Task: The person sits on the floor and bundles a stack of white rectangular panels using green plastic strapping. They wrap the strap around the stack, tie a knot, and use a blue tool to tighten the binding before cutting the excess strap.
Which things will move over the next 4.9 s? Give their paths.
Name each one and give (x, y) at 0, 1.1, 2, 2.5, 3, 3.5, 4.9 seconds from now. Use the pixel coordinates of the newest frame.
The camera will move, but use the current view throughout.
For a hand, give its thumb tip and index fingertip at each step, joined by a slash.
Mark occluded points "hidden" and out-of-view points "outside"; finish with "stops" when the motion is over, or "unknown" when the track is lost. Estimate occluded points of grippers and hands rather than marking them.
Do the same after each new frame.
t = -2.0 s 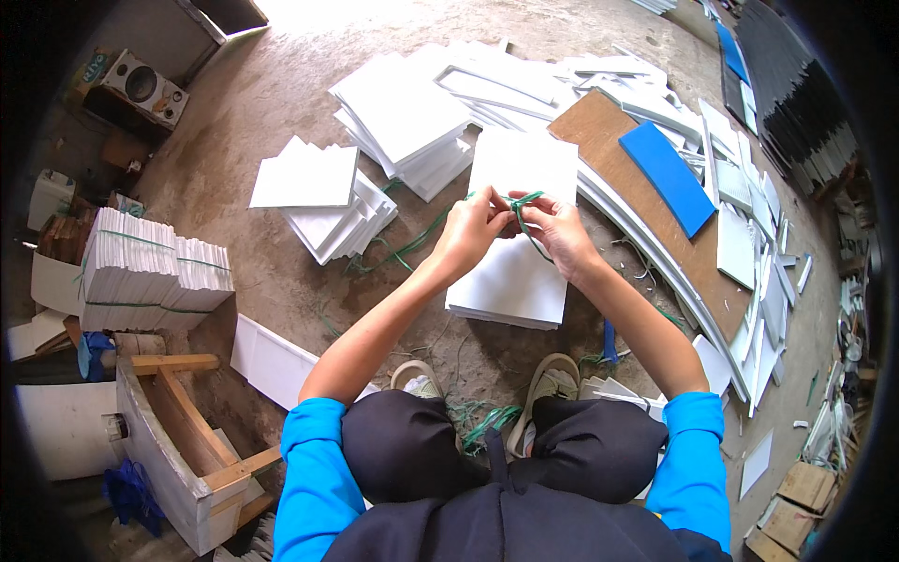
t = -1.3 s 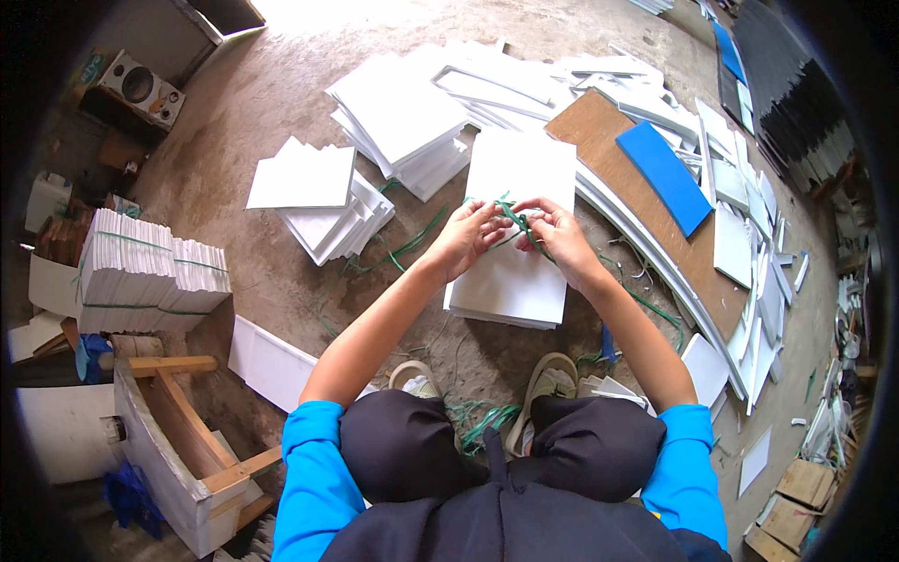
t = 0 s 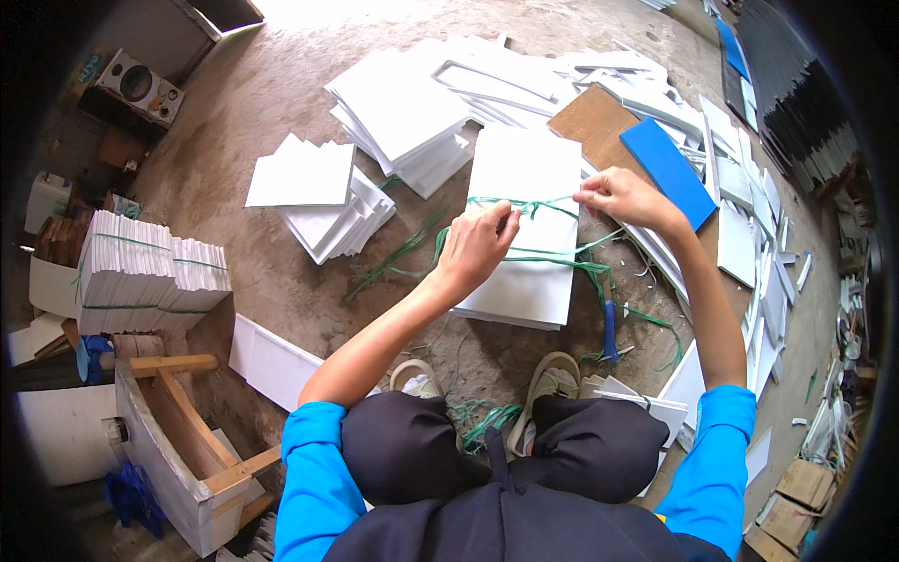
green plastic strap: (528, 208) (527, 219) (523, 240) (499, 225) (482, 208) (487, 198) (494, 195)
left hand: (516, 218)/(508, 220) (501, 333)/(503, 331) (468, 307)/(489, 310) (439, 265)/(465, 264) (411, 214)/(435, 217) (432, 185)/(423, 173) (491, 186)/(471, 188)
right hand: (574, 197)/(585, 208) (535, 144)/(536, 136) (562, 141)/(562, 134) (600, 149)/(572, 150) (618, 220)/(598, 212) (527, 247)/(549, 242) (503, 232)/(522, 214)

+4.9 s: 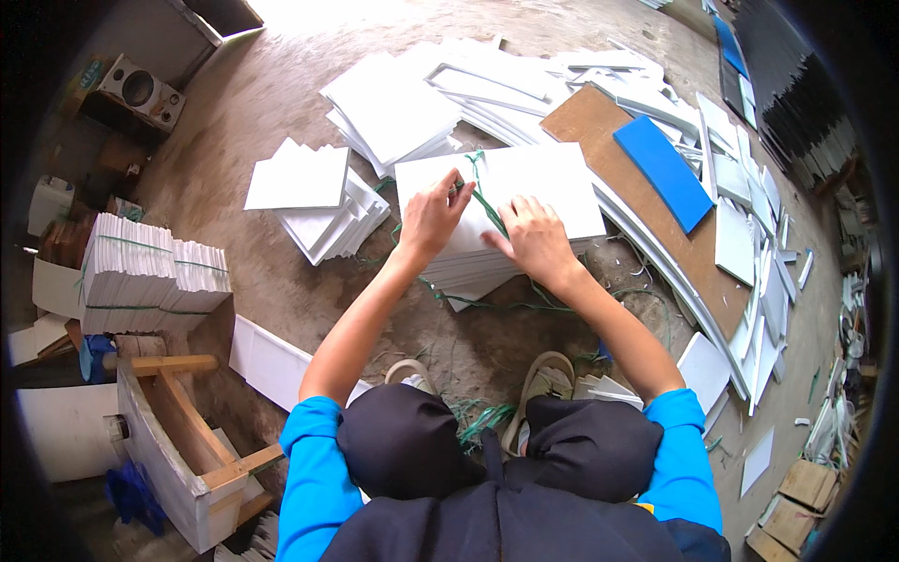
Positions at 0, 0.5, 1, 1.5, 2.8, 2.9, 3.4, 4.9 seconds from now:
stack of white rectangular panels: (499, 211) (499, 211) (499, 211) (499, 211) (496, 218) (495, 222) (497, 217) (472, 220)
green plastic strap: (479, 195) (492, 190) (482, 223) (474, 228) (433, 260) (430, 266) (429, 260) (371, 228)
left hand: (475, 187)/(456, 190) (491, 176)/(478, 170) (488, 191)/(492, 197) (479, 194)/(481, 199) (461, 322)/(436, 282) (457, 322)/(436, 289) (436, 307)/(431, 284) (415, 290)/(406, 279)
right hand: (488, 232)/(507, 213) (524, 239)/(533, 235) (535, 285)/(538, 290) (530, 280)/(536, 280) (579, 209)/(577, 202) (580, 210)/(578, 203) (582, 209)/(581, 201) (560, 263)/(561, 249)

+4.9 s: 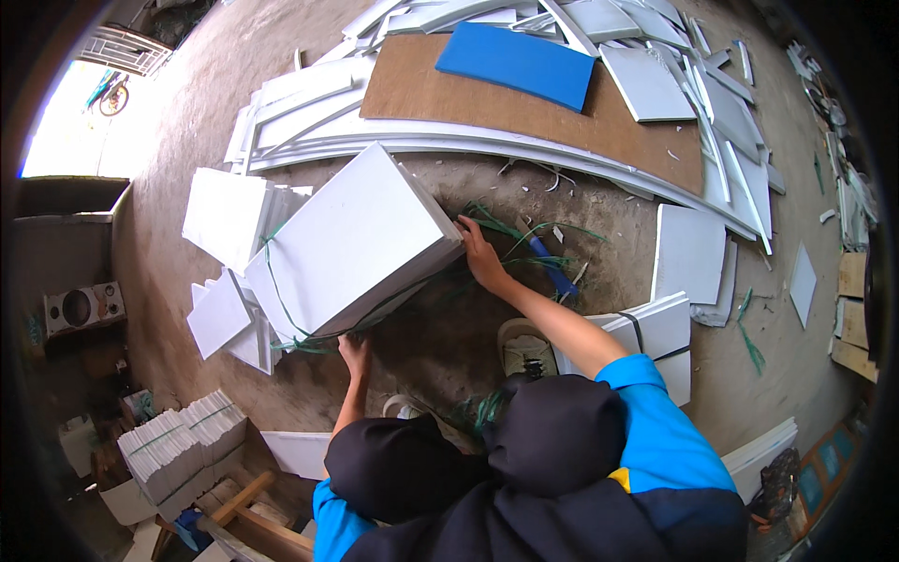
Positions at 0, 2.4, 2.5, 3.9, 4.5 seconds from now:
green plastic strap: (288, 316) (336, 311) (338, 308) (353, 262) (363, 256)
left hand: (365, 330)/(353, 326) (323, 338)/(303, 328) (325, 335)/(307, 327) (325, 216)/(317, 215) (331, 221)/(320, 208)
right hand: (465, 231)/(460, 214) (371, 323)/(390, 305) (374, 320)/(392, 304) (386, 309)/(406, 304) (438, 284)/(432, 263)

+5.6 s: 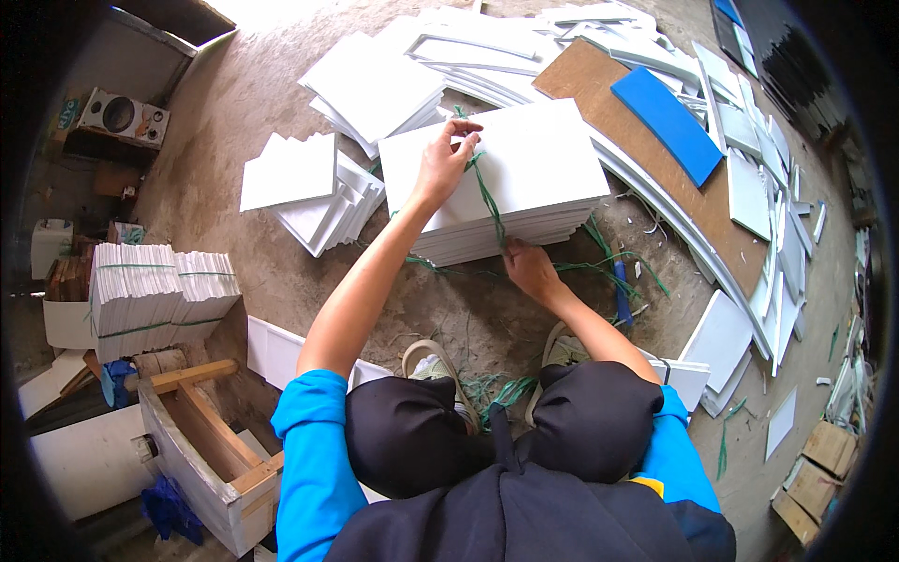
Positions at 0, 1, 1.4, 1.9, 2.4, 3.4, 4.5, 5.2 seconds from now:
green plastic strap: (486, 194) (462, 221) (474, 219) (471, 195) (480, 200) (493, 202) (460, 236) (468, 236)
left hand: (477, 137)/(479, 130) (383, 238)/(379, 228) (431, 261)/(423, 250) (434, 268)/(429, 257) (436, 270)/(431, 256) (492, 178)/(482, 167) (411, 271)/(429, 260) (417, 226)/(426, 213)
right hand: (504, 253)/(506, 247) (502, 290)/(506, 284) (512, 275)/(509, 287) (500, 273)/(499, 287) (519, 285)/(520, 289) (515, 241)/(521, 227) (499, 254)/(502, 257) (481, 271)/(463, 262)

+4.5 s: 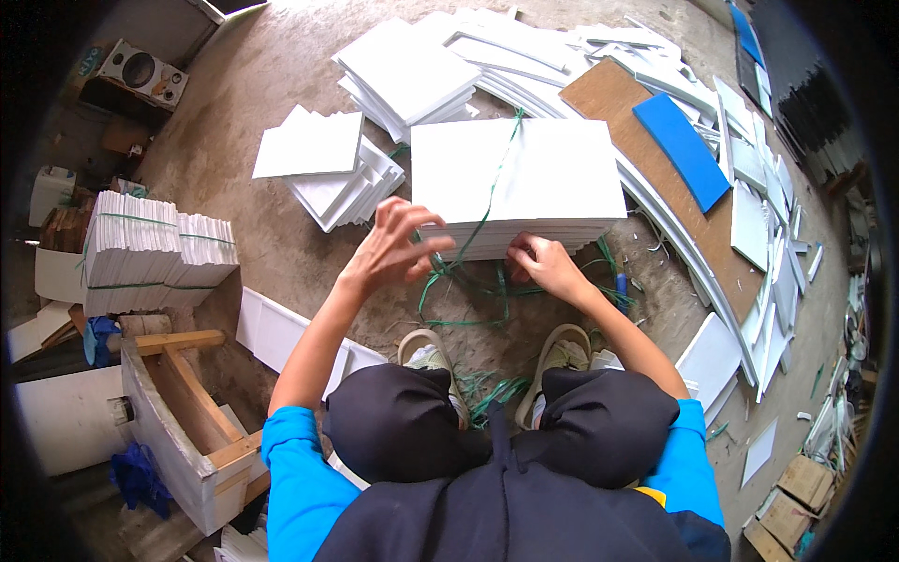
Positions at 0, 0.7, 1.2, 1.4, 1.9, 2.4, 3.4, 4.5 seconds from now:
green plastic strap: (479, 228) (490, 226) (520, 181) (516, 186) (520, 194) (531, 165) (535, 147) (516, 167)
left hand: (427, 255)/(448, 245) (442, 210)/(452, 198) (505, 167)/(503, 182) (493, 167)/(496, 180) (487, 167)/(490, 188) (503, 125)/(520, 142) (499, 88)/(509, 96) (407, 168)/(396, 188)
right hand: (513, 250)/(515, 254) (498, 262)/(481, 252) (520, 195)/(508, 188) (533, 204)/(521, 178) (524, 211)/(510, 186) (550, 205)/(530, 210) (619, 179)/(616, 205) (636, 143)/(642, 160)

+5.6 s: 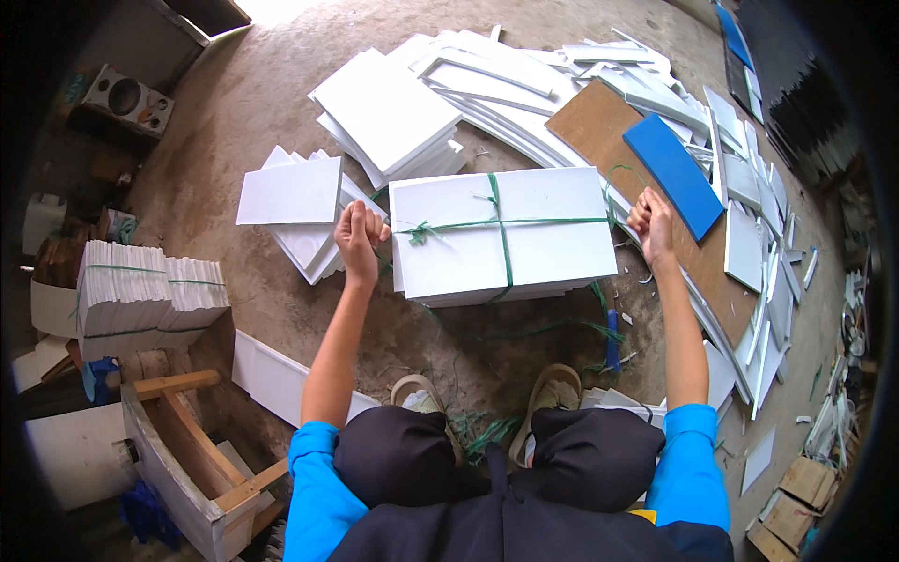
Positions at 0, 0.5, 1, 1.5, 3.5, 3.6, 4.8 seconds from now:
left hand: (358, 202)/(362, 227) (439, 300)/(386, 260) (424, 289)/(376, 263) (368, 213)/(359, 240) (323, 259)/(316, 245) (330, 249)/(323, 234) (406, 233)/(393, 235)
right hand: (648, 187)/(648, 206) (613, 206)/(607, 219) (604, 204)/(597, 214) (654, 187)/(649, 209) (694, 228)/(699, 218) (680, 217)/(683, 208) (602, 223)/(612, 232)

